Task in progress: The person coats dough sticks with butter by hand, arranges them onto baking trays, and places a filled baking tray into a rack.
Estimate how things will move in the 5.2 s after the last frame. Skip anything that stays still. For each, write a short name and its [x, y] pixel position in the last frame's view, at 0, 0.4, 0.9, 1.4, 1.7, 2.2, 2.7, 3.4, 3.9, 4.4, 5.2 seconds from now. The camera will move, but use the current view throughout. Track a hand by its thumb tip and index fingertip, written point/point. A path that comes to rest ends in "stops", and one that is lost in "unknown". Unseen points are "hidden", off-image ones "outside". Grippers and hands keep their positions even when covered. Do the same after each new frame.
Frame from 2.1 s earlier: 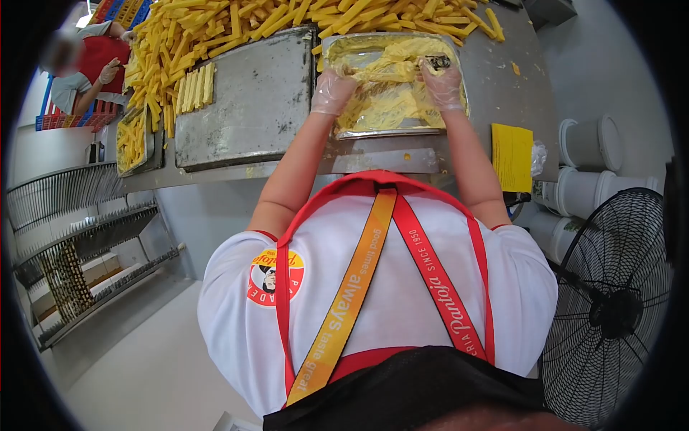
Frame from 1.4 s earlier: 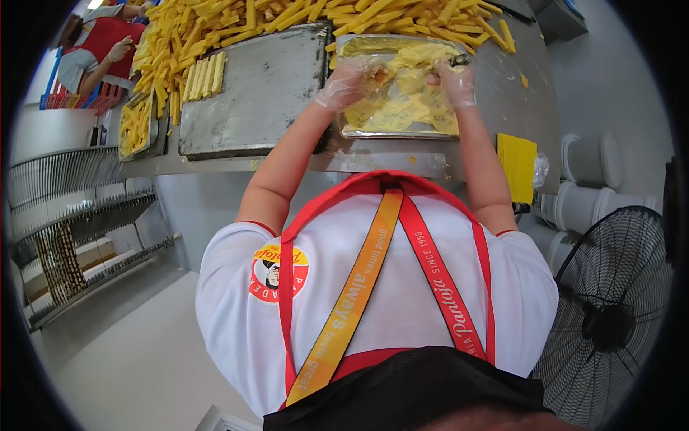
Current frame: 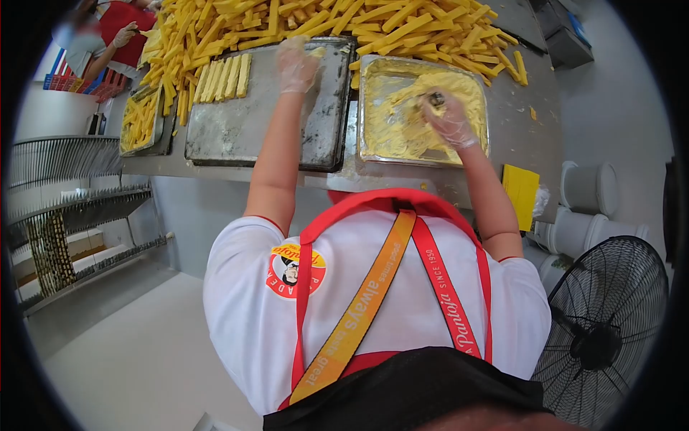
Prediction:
dark-handled butter spatula: [436, 99] [434, 99] [477, 92] [470, 97] [487, 110] [455, 103] [469, 100] [475, 98] [476, 98] [471, 104] [482, 87]
yellow dough stick: hidden hidden [344, 28] [420, 116] [406, 96] [409, 101] [409, 103] [417, 102] [401, 104] [255, 70] [254, 70]
left hand: [322, 52]/[306, 43] [340, 26]/[333, 19] [336, 37]/[336, 31] [406, 102]/[400, 92] [402, 98]/[391, 89] [401, 107]/[395, 99] [397, 108]/[391, 98] [393, 115]/[402, 108] [379, 106]/[379, 100] [253, 91]/[248, 90] [314, 37]/[313, 34]
right hand: [430, 95]/[432, 93] [429, 100]/[432, 93] [460, 95]/[463, 90] [458, 96]/[459, 91] [474, 103]/[477, 100] [446, 100]/[446, 95] [457, 98]/[458, 93] [464, 93]/[464, 90] [461, 92]/[464, 93] [456, 99]/[459, 103] [459, 90]/[463, 85]

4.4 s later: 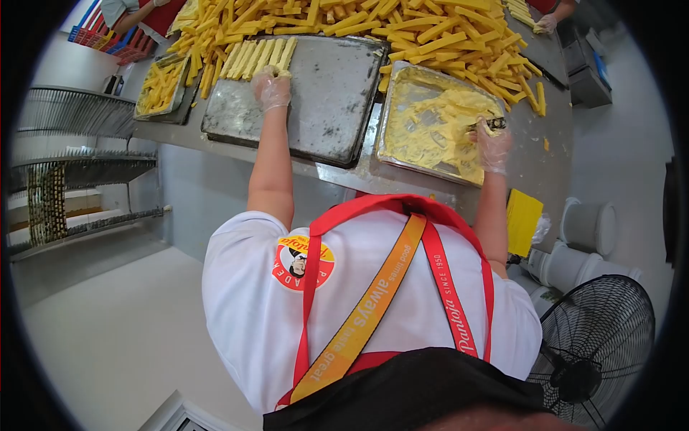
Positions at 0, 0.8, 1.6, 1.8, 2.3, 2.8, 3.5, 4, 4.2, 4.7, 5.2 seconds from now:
dark-handled butter spatula: [491, 125] [503, 111] [509, 119] [508, 127] [474, 110] [483, 113] [481, 107] [497, 109] [496, 118] [464, 124] [458, 110]
yellow dough stick: hidden [364, 27] [422, 74] [423, 108] [432, 103] [430, 106] [426, 107] [427, 106] [364, 59] [296, 56] [296, 58]
left hand: [281, 77]/[276, 74] [351, 35]/[350, 31] [401, 74]/[405, 70] [410, 107]/[414, 95] [415, 106]/[419, 95] [410, 108]/[410, 97] [408, 109]/[409, 101] [412, 105]/[408, 98] [354, 76]/[348, 74] [283, 75]/[277, 70] [333, 27]/[332, 21]
right hand: [477, 117]/[480, 122] [482, 109]/[485, 106] [498, 113]/[503, 109] [500, 120]/[506, 117] [458, 102]/[464, 95] [474, 104]/[480, 98] [472, 103]/[473, 103] [480, 103]/[482, 106] [484, 109]/[485, 112] [452, 122]/[458, 116] [453, 109]/[458, 103]

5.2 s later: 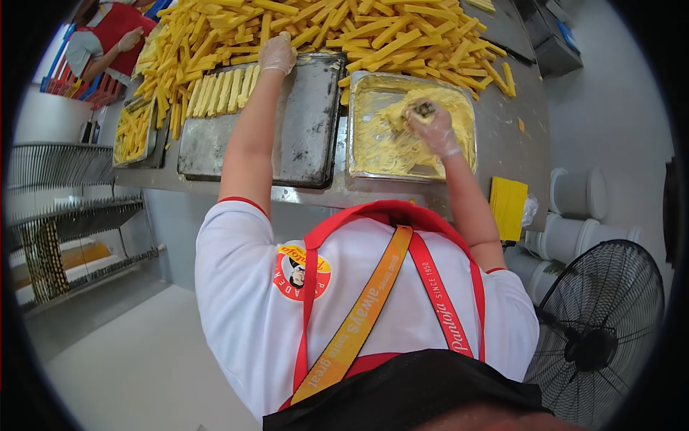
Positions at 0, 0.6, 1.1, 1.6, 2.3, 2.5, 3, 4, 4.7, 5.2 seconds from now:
dark-handled butter spatula: [423, 110] [478, 107] [441, 117] [446, 114] [441, 115] [461, 118] [476, 123] [457, 117] [454, 103] [463, 121]
yellow dough stick: [304, 38] [348, 47] [406, 110] [401, 113] [393, 126] [398, 129] [419, 121] [401, 113] [410, 115] [265, 84]
left hand: [287, 48]/[286, 41] [329, 57]/[327, 49] [387, 113]/[392, 101] [380, 116]/[387, 98] [379, 122]/[373, 115] [386, 124]/[384, 117] [401, 124]/[398, 120] [381, 120]/[370, 109] [387, 121]/[394, 117] [263, 103]/[258, 105]
right hand: [418, 111]/[422, 103] [464, 105]/[469, 100] [429, 115]/[431, 109] [437, 110]/[437, 105] [429, 113]/[435, 108] [446, 114]/[447, 111] [460, 119]/[463, 117] [446, 112]/[447, 109] [442, 102]/[444, 100] [449, 116]/[451, 118]

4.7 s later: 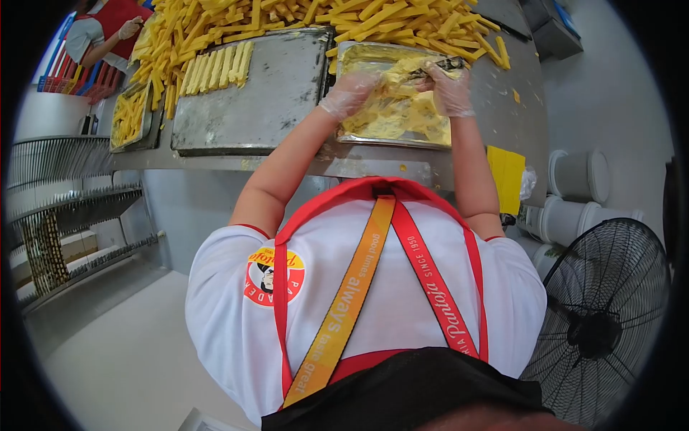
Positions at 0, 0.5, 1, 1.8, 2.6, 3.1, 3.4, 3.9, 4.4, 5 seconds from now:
dark-handled butter spatula: [441, 66] [453, 85] [462, 79] [462, 74] [442, 88] [453, 82] [459, 80] [441, 90] [455, 72] [448, 68]
yellow dough stick: [394, 75] [255, 57] stops
yellow dough stick: hidden hidden hidden [372, 9] [401, 89] [396, 87] [395, 89] [390, 90] [399, 81] [394, 82]
left hand: [374, 85]/[381, 82] [253, 77]/[248, 78] [271, 59]/[255, 56] [358, 19]/[355, 14] [379, 92]/[385, 80] [379, 87]/[380, 72] [375, 89]/[376, 76] [371, 96]/[361, 90] [378, 91]/[384, 84] [374, 97]/[381, 90]
right hand: [428, 65]/[431, 63] [437, 80]/[440, 83] [437, 79]/[443, 80] [444, 77]/[449, 71] [429, 87]/[434, 80] [440, 79]/[441, 76] [441, 78]/[443, 75] [426, 88]/[428, 83] [438, 68]/[443, 62] [433, 68]/[438, 68]

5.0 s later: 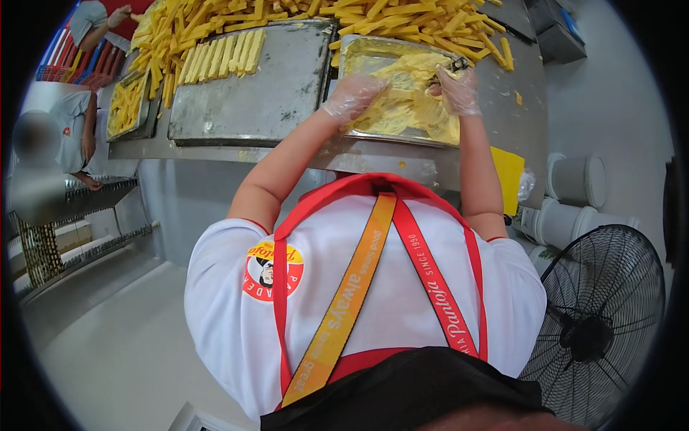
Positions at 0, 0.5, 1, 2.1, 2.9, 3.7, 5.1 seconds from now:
dark-handled butter spatula: [453, 67] [463, 87] [426, 94] [484, 69] [426, 78] [449, 69] [453, 72]
yellow dough stick: [398, 78] [274, 44] [266, 46] stops
yellow dough stick: hidden hidden hidden [332, 35] [383, 72] [381, 74] [302, 38]
left hand: [377, 91]/[384, 85] [271, 61]/[268, 61] [273, 55]/[263, 52] [320, 45]/[318, 38] [371, 78]/[373, 70] [365, 79]/[363, 70] [297, 57]/[293, 60]
right hand: [438, 66]/[443, 66] [445, 80]/[448, 85] [414, 96]/[418, 94] [464, 61]/[470, 61] [413, 77]/[416, 68] [432, 65]/[434, 61] [434, 67]/[439, 68]

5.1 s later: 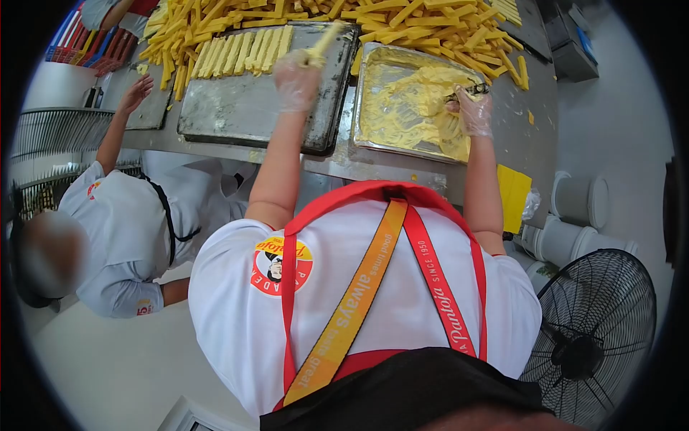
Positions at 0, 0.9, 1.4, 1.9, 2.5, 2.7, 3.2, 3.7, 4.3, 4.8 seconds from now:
dark-handled butter spatula: [473, 91] [439, 88] [469, 80] [486, 90] [455, 95] [473, 90] [465, 91] [475, 89] [477, 93] [439, 102]
yellow dough stick: [324, 42] [299, 45] stops
yellow dough stick: hidden hidden [408, 32] [409, 70] [412, 87] [412, 87] [407, 89] [417, 89] [376, 62] [307, 43]
left hand: [318, 62]/[313, 65] [338, 46]/[327, 33] [403, 25]/[393, 18] [388, 72]/[392, 59] [393, 91]/[402, 73] [388, 89]/[397, 71] [388, 95]/[383, 88] [395, 102]/[403, 94] [360, 77]/[354, 79] [301, 66]/[293, 65]
right hand: [454, 84]/[458, 85] [433, 89]/[439, 86] [448, 82]/[457, 80] [475, 85]/[479, 82] [443, 90]/[444, 86] [460, 83]/[462, 82] [450, 89]/[453, 85] [462, 82]/[462, 82] [460, 86]/[463, 85] [426, 101]/[434, 97]

